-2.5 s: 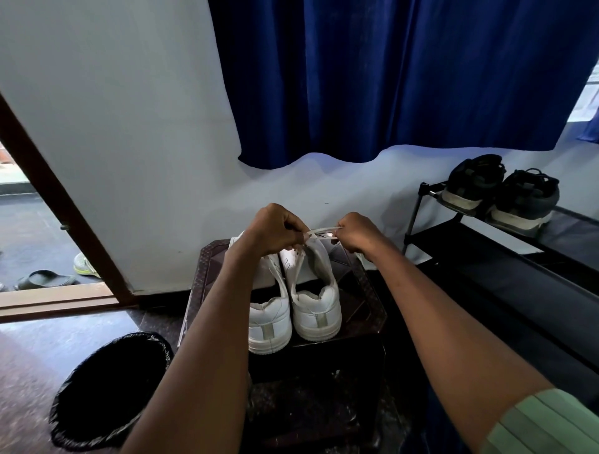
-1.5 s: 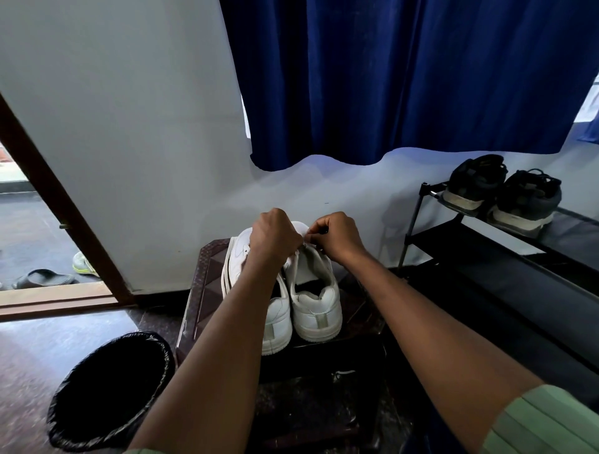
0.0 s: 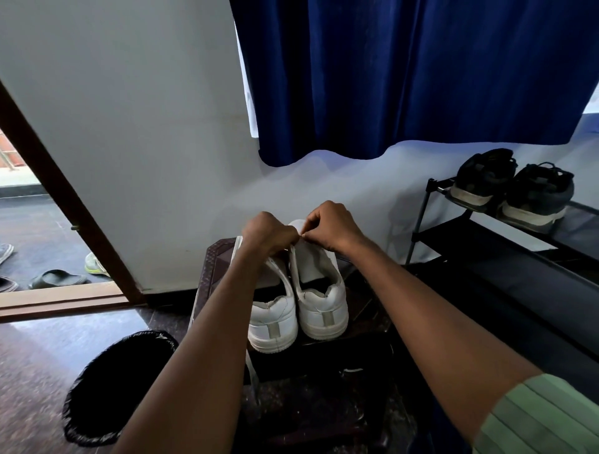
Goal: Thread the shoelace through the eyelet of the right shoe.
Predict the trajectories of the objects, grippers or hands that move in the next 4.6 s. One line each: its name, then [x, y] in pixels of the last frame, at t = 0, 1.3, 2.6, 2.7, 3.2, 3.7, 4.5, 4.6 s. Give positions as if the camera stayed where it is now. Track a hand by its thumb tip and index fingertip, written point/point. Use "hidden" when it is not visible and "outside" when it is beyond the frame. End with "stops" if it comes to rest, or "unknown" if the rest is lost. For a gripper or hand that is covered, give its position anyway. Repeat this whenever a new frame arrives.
white shoelace: [301, 236] [285, 228] [291, 236] [293, 238] [290, 237] [291, 235] [319, 226] [314, 233]
left hand: [295, 237]/[285, 244] [266, 216]/[277, 219] [271, 187]/[279, 204] [283, 203]/[274, 215] [273, 197]/[274, 207] [271, 191]/[279, 207] [273, 195]/[267, 190] [275, 189]/[268, 180]
right hand: [305, 236]/[302, 235] [299, 240]/[302, 239] [317, 242]/[303, 242] [317, 241]/[303, 241] [316, 242]/[303, 240] [319, 243]/[304, 241] [311, 235]/[319, 224] [308, 228]/[312, 217]

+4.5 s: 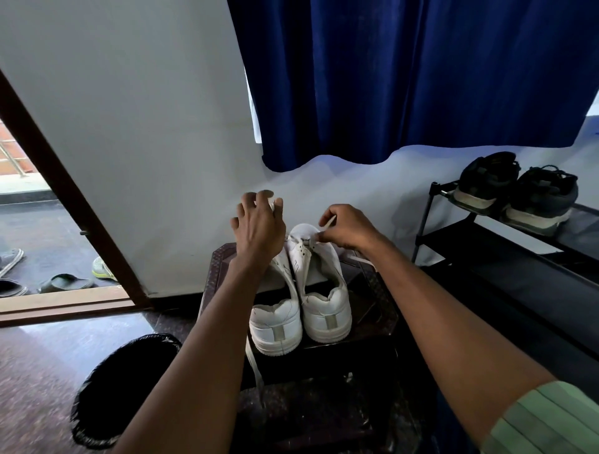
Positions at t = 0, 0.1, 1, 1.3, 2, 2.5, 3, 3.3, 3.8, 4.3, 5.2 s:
white shoelace: [323, 230] [318, 237] [315, 224] [301, 227] [315, 212] [306, 222] [321, 220] [326, 216] [312, 236] [305, 225] [300, 229]
left hand: [277, 200]/[272, 195] [279, 194]/[272, 185] [301, 217]/[310, 198] [261, 224]/[269, 210] [295, 207]/[303, 195] [292, 210]/[299, 215] [307, 214]/[317, 209] [325, 227]/[321, 222] [290, 232]/[313, 222] [304, 209]/[299, 198] [298, 206]/[293, 197]
right hand: [315, 239]/[322, 229] [312, 232]/[316, 221] [320, 216]/[321, 217] [321, 224]/[323, 228] [304, 217]/[301, 203] [314, 213]/[314, 216] [334, 203]/[329, 185] [335, 202]/[334, 185] [308, 219]/[296, 210] [311, 213]/[308, 211] [300, 211]/[298, 207]

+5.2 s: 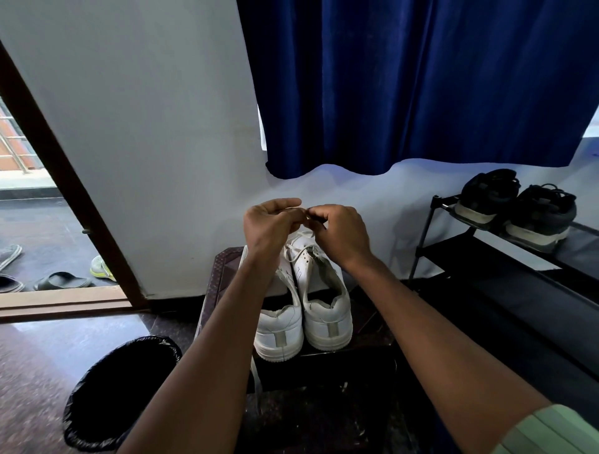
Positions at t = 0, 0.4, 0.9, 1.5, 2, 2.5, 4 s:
white shoelace: [304, 236] [312, 226] [334, 227] [331, 224] [330, 242] [316, 231] [317, 217]
left hand: [303, 213]/[299, 205] [314, 199]/[305, 193] [320, 211]/[325, 231] [317, 206]/[321, 225] [335, 246]/[328, 243] [333, 264]/[314, 231] [334, 265]/[323, 246]
right hand: [306, 218]/[303, 215] [314, 204]/[311, 203] [348, 200]/[340, 201] [333, 181]/[327, 213] [329, 192]/[342, 210] [310, 200]/[331, 228] [317, 174]/[332, 203]

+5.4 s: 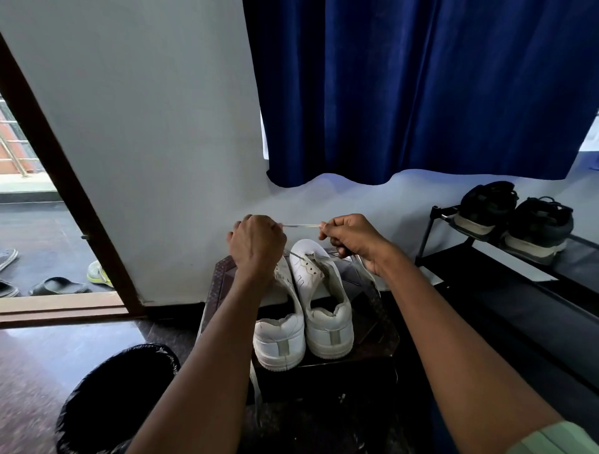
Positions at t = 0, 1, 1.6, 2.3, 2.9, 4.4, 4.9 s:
white shoelace: [303, 227] [310, 238] [310, 242] [312, 246] [324, 258] [331, 254] [333, 250]
left hand: [274, 228]/[276, 229] [299, 239]/[300, 230] [302, 242]/[304, 241] [313, 251]/[316, 248] [303, 255]/[310, 255] [314, 247]/[306, 259] [298, 208]/[295, 242]
right hand: [322, 225]/[321, 240] [317, 235]/[317, 246] [318, 238]/[317, 249] [324, 248]/[323, 247] [330, 264]/[331, 266] [346, 227]/[340, 226] [361, 209]/[360, 221]

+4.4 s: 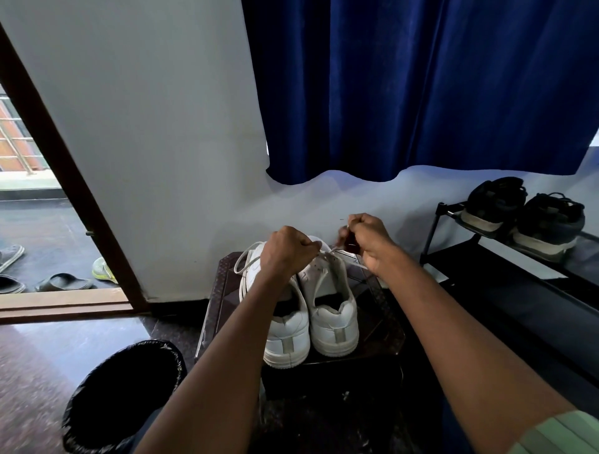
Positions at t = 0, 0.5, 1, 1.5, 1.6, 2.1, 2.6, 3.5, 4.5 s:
white shoelace: [335, 251] [338, 247] [338, 250] [338, 243] [345, 250] [342, 241] [343, 253] [336, 244] [336, 216]
left hand: [318, 244]/[310, 255] [302, 205]/[299, 239] [286, 195]/[309, 226] [320, 238]/[325, 242] [331, 261]/[330, 249] [331, 270]/[319, 249] [331, 274]/[323, 251] [337, 226]/[333, 239] [300, 203]/[310, 216]
right hand: [351, 224]/[345, 223] [366, 205]/[365, 218] [352, 206]/[349, 219] [355, 200]/[351, 224] [351, 209]/[359, 229] [344, 222]/[354, 226] [347, 264]/[355, 266] [334, 203]/[313, 216] [359, 232]/[354, 225]

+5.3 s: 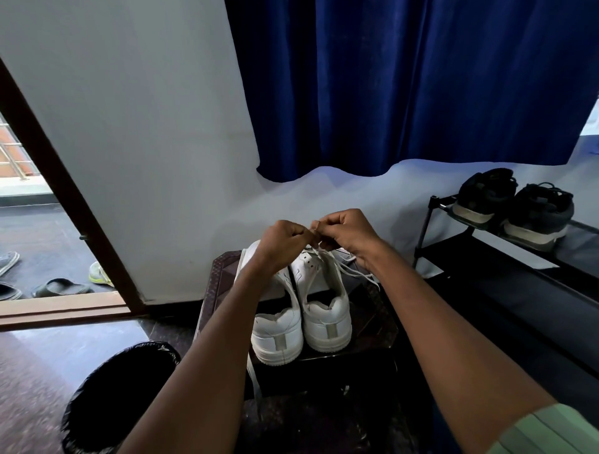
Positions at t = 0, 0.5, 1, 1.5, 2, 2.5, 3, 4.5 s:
white shoelace: [335, 256] [333, 256] [339, 263] [303, 250] [302, 250] [299, 252] [309, 248] [297, 242]
left hand: [312, 232]/[313, 248] [313, 231]/[311, 241] [318, 257]/[295, 252] [289, 265]/[285, 265] [290, 263]/[288, 264] [284, 261]/[292, 262] [267, 218]/[276, 217] [294, 250]/[279, 260]
right hand: [313, 226]/[314, 232] [313, 238]/[316, 239] [318, 243]/[316, 242] [311, 251]/[308, 252] [312, 253]/[308, 253] [304, 256]/[301, 254] [327, 238]/[320, 236] [299, 240]/[302, 240]

